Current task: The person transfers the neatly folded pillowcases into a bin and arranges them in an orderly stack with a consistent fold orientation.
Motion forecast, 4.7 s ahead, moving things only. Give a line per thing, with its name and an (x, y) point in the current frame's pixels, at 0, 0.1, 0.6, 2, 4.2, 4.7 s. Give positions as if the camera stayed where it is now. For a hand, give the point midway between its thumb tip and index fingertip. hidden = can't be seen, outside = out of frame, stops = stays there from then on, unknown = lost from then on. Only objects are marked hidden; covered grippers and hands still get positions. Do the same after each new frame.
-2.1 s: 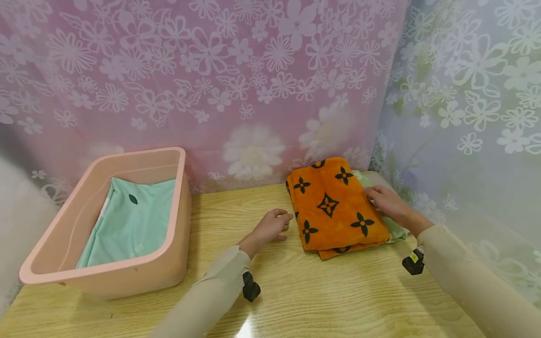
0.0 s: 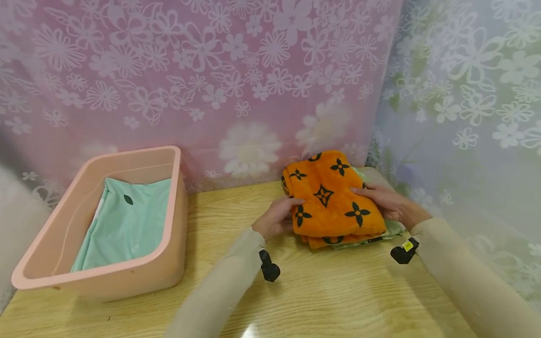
orange patterned plush pillowcase: (330, 198) (328, 197) (314, 188) (219, 167) (38, 159) (61, 191)
left hand: (309, 199) (307, 197) (291, 186) (196, 153) (16, 165) unknown
right hand: (358, 187) (357, 184) (346, 175) (264, 148) (111, 127) (125, 164)

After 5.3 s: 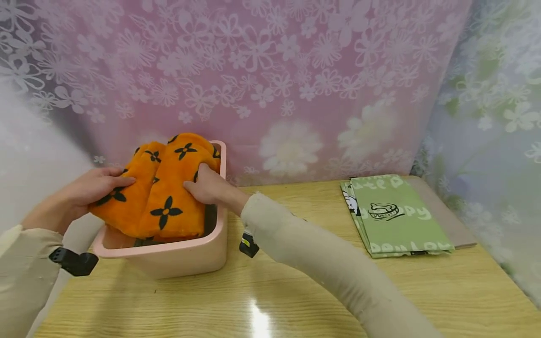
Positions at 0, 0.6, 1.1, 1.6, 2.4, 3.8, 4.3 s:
orange patterned plush pillowcase: (159, 190) (180, 205) stops
left hand: (145, 175) (145, 175) (188, 173) (246, 184) (305, 220) (344, 224) (351, 220)
right hand: (198, 176) (206, 161) (241, 164) (301, 172) (350, 194) (405, 205) (420, 198)

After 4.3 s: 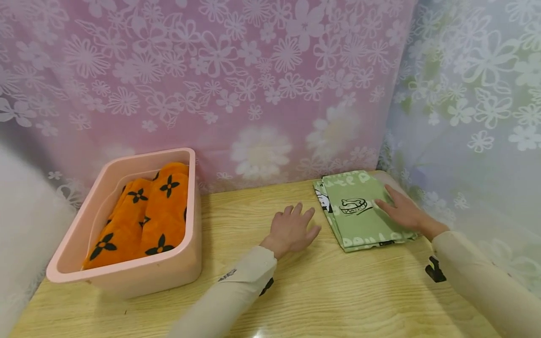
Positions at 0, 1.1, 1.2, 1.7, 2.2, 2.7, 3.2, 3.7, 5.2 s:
green cartoon-print pillowcase: (360, 209) (360, 209) (363, 207) (359, 204) (358, 208) (353, 210) (348, 205) (328, 199) (266, 180)
left hand: (322, 217) (329, 212) (331, 213) (337, 216) (332, 217) (326, 209) (317, 202) (299, 193) (244, 171)
right hand: (384, 191) (394, 202) (393, 202) (389, 208) (387, 208) (384, 202) (377, 193) (361, 186) (309, 162)

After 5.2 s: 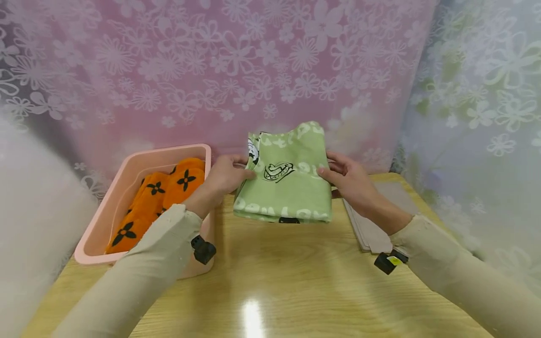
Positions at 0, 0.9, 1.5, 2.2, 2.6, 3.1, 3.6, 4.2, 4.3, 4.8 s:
green cartoon-print pillowcase: (285, 175) (237, 170) (209, 176) (169, 185) (161, 190) (161, 192) (173, 203) stops
left hand: (259, 168) (210, 168) (177, 177) (141, 184) (132, 190) (132, 193) (126, 183) (159, 178) (164, 178) (192, 181)
right hand: (324, 160) (274, 155) (241, 159) (207, 165) (199, 170) (198, 171) (211, 164) (217, 175) (222, 175) (260, 180)

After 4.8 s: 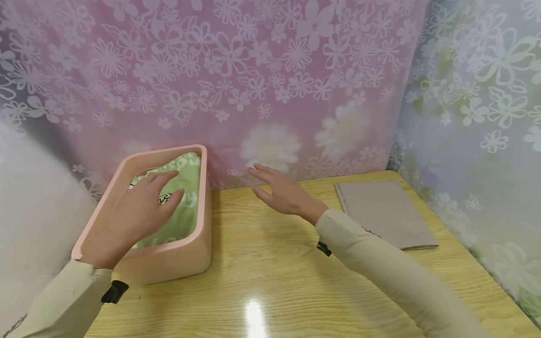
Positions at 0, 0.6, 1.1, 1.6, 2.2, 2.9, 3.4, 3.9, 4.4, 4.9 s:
plain gray-beige pillowcase: (385, 213) (385, 213) (385, 213) (385, 213) (385, 213) (385, 213) (385, 213) (385, 213) (379, 212) (368, 216)
left hand: (187, 181) (234, 195) (276, 219) (289, 229) (300, 230) (312, 227) (324, 221) (326, 218) (321, 216) (307, 213)
right hand: (255, 180) (289, 195) (309, 206) (330, 208) (361, 210) (386, 208) (397, 204) (408, 199) (412, 209) (396, 210)

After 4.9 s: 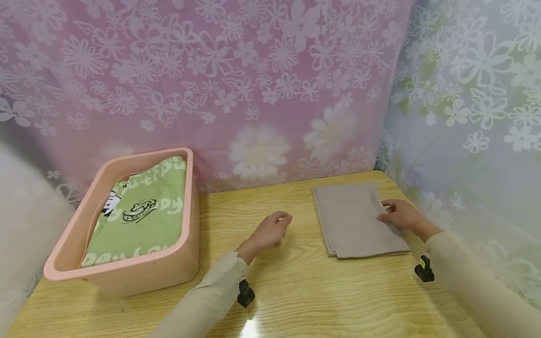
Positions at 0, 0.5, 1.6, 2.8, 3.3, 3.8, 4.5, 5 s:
plain gray-beige pillowcase: (357, 220) (335, 231) (321, 239) (313, 234) (306, 223) (292, 211) (261, 195) (225, 190)
left hand: (297, 215) (284, 217) (296, 226) (287, 219) (279, 206) (266, 192) (238, 176) (200, 169)
right hand: (384, 210) (362, 217) (348, 220) (342, 211) (338, 199) (330, 187) (305, 167) (270, 161)

